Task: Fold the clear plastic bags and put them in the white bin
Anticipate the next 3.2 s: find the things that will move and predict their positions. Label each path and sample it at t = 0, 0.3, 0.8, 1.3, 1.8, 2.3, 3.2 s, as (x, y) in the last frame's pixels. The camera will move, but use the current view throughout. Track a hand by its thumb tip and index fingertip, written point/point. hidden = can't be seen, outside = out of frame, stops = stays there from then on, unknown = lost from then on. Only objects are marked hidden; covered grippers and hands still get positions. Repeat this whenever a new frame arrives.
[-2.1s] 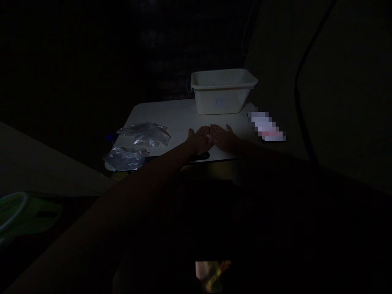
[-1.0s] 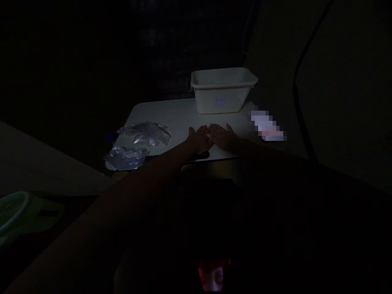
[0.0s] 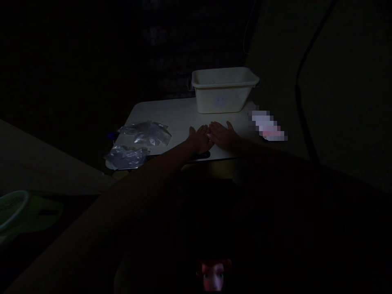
clear plastic bag: (209, 135) (210, 135) (212, 134) (214, 133) (218, 136) (211, 134) (209, 126)
left hand: (215, 141)/(212, 129) (215, 141)/(211, 129) (214, 141)/(210, 129) (215, 141)/(210, 129) (212, 135)/(210, 135) (204, 128)/(205, 126) (203, 125)/(201, 127)
right hand: (209, 137)/(208, 128) (211, 138)/(209, 130) (214, 137)/(213, 128) (217, 130)/(215, 124) (216, 130)/(217, 131) (212, 125)/(211, 127) (215, 123)/(212, 124)

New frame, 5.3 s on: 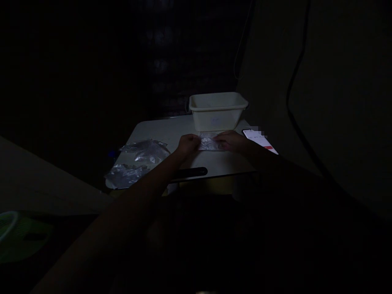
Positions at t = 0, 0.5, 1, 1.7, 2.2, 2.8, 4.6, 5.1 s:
clear plastic bag: (209, 143) (229, 98) (240, 94) (224, 121) (223, 122) (228, 118) hidden hidden
clear plastic bag: (150, 152) (150, 152) (150, 152) (150, 152) (150, 152) (150, 152) (152, 153) (161, 157)
left hand: (201, 141)/(201, 142) (196, 117)/(197, 105) (199, 125)/(202, 124) (201, 135)/(202, 135) (202, 134)/(202, 135) (205, 138)/(205, 138) (148, 140)/(152, 137) (160, 145)/(163, 147)
right hand: (213, 141)/(215, 143) (237, 97)/(235, 100) (247, 93)/(246, 95) (234, 117)/(232, 113) (227, 126)/(229, 130) (203, 121)/(196, 120) (255, 108)/(250, 107) (201, 135)/(196, 136)

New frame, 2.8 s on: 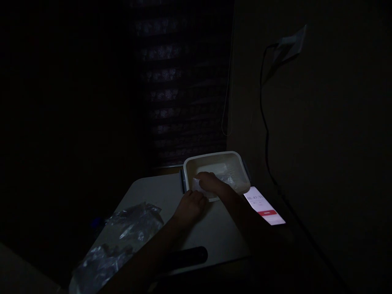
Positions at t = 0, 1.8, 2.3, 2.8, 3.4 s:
clear plastic bag: (138, 223) (144, 227) (155, 231) (183, 215) (207, 212)
left hand: (204, 204)/(205, 203) (143, 208)/(149, 202) (155, 212)/(159, 214) (176, 195)/(177, 191) (198, 204)/(197, 200)
right hand: (201, 183)/(194, 181) (249, 170)/(244, 168) (199, 200)/(195, 200) (182, 217)/(180, 204) (204, 193)/(203, 196)

